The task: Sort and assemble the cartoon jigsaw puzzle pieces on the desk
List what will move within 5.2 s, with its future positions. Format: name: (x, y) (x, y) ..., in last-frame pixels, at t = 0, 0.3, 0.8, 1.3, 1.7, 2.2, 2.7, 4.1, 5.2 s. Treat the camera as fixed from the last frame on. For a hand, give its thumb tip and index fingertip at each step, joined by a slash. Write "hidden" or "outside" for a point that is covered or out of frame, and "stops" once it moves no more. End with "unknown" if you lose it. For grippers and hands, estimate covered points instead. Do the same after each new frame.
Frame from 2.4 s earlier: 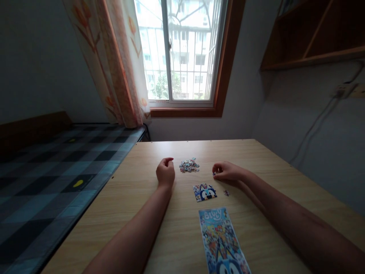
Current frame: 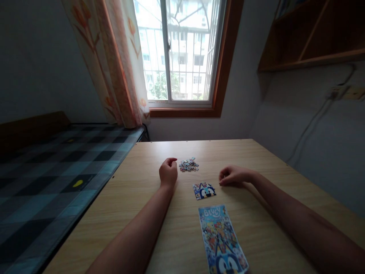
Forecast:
small purplish jigsaw piece: (221, 183) (201, 161) hidden hidden hidden hidden hidden hidden hidden
left hand: (174, 163)/(177, 161) (174, 163)/(177, 161) (174, 163)/(177, 161) (186, 169)/(190, 168) (193, 175)/(197, 176) (195, 178)/(195, 180) (199, 182)/(196, 179) (199, 179)/(199, 180) (183, 166)/(184, 159)
right hand: (222, 185)/(222, 184) (202, 160)/(202, 162) (201, 154)/(199, 155) (204, 168)/(203, 170) (207, 187)/(205, 188) (205, 192)/(200, 181) (205, 187)/(204, 179) (208, 183)/(208, 181) (211, 179)/(208, 177)

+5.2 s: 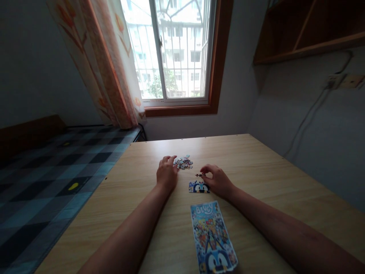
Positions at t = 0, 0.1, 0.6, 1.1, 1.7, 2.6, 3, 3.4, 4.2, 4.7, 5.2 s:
small dark jigsaw piece: (199, 175) (199, 175) (200, 173) (200, 175) (199, 172) (201, 173) (194, 165) hidden hidden hidden hidden
left hand: (176, 165)/(177, 157) (174, 165)/(176, 157) (193, 174)/(194, 172) (196, 176)/(198, 173) (194, 174)/(195, 171) (173, 163)/(175, 159) (166, 160)/(168, 158) (167, 161)/(169, 158) (192, 181)/(193, 180) (190, 178)/(191, 180) (194, 186)/(191, 182)
right hand: (204, 176)/(201, 174) (204, 176)/(202, 173) (204, 175)/(202, 171) (201, 177)/(202, 170) (201, 175)/(203, 170) (201, 174)/(202, 172) (195, 165)/(194, 164) (190, 157)/(187, 156) (201, 177)/(197, 172) (199, 193)/(196, 183) (200, 188)/(198, 180)

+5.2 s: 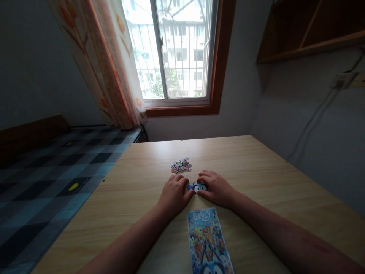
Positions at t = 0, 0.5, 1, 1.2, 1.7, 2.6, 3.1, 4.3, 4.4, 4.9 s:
small jigsaw piece: hidden hidden hidden hidden (189, 186) (176, 174) hidden hidden hidden hidden
small dark jigsaw piece: hidden hidden hidden hidden hidden hidden hidden (186, 178) (179, 174) (176, 169)
left hand: (193, 191)/(189, 186) (193, 191)/(190, 187) (193, 191)/(189, 185) (192, 191)/(189, 185) (192, 191)/(189, 186) (175, 173)/(176, 173) (180, 180)/(185, 180) (183, 177)/(184, 181) (178, 173)/(179, 176) (174, 171)/(176, 169)
right hand: (198, 193)/(197, 184) (199, 193)/(200, 185) (199, 193)/(197, 180) (199, 193)/(195, 182) (199, 193)/(194, 189) stops

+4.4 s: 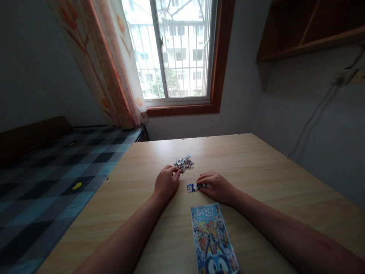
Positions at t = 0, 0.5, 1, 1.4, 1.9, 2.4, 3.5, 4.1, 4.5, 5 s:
left hand: (180, 171)/(181, 173) (176, 169)/(178, 167) (192, 181)/(193, 181) (195, 181)/(196, 184) (193, 181)/(193, 184) (192, 181)/(193, 184) (191, 179)/(192, 182) stops
right hand: (200, 189)/(195, 187) (200, 189)/(196, 186) (203, 182)/(201, 180) (201, 183)/(199, 183) (202, 183)/(201, 182) (203, 184)/(197, 185) (203, 178)/(199, 175) (200, 182)/(199, 184) (200, 181)/(199, 183) (200, 179)/(200, 181)

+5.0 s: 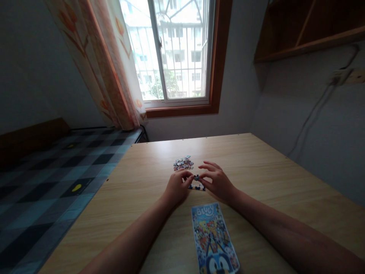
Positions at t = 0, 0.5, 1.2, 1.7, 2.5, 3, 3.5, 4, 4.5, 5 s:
small blue jigsaw piece: (197, 177) (197, 176) (196, 176) (199, 176) (198, 177) (198, 177) (200, 176) (202, 173) (200, 171) (186, 161)
small jigsaw piece: hidden hidden (191, 176) (175, 168) hidden hidden hidden hidden hidden hidden
small blue jigsaw piece: hidden hidden hidden (195, 175) (194, 177) (194, 178) (179, 169) hidden hidden hidden
left hand: (192, 177)/(194, 180) (192, 177)/(193, 180) (191, 176)/(191, 180) (176, 168)/(176, 170) (184, 172)/(187, 171) (191, 178)/(192, 180) (178, 168)/(179, 170) (173, 163)/(174, 162) (170, 164)/(172, 162) (169, 166)/(172, 162)
right hand: (200, 179)/(200, 181) (201, 178)/(200, 180) (201, 179)/(200, 182) (203, 176)/(202, 178) (203, 177)/(202, 179) (202, 178)/(201, 179) (203, 176)/(203, 178) (205, 172)/(204, 174) (202, 170)/(202, 172) (186, 161)/(188, 160)

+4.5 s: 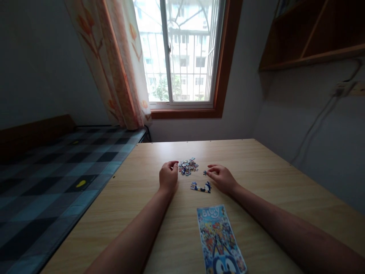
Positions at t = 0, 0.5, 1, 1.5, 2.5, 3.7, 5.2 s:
small blue jigsaw piece: (205, 173) (191, 163) hidden hidden hidden hidden hidden
small multicolored jigsaw piece: hidden hidden hidden hidden (194, 184) (186, 176) hidden
left hand: (176, 164)/(178, 163) (175, 166)/(177, 163) (177, 167)/(179, 164) (186, 173)/(183, 163) (194, 186)/(192, 187) (184, 176)/(185, 178) (199, 192)/(199, 190)
right hand: (207, 172)/(207, 174) (192, 162)/(193, 162) (200, 159)/(199, 158) (205, 184)/(202, 179) (207, 191)/(208, 185) (209, 193)/(209, 185) (211, 194)/(212, 184)

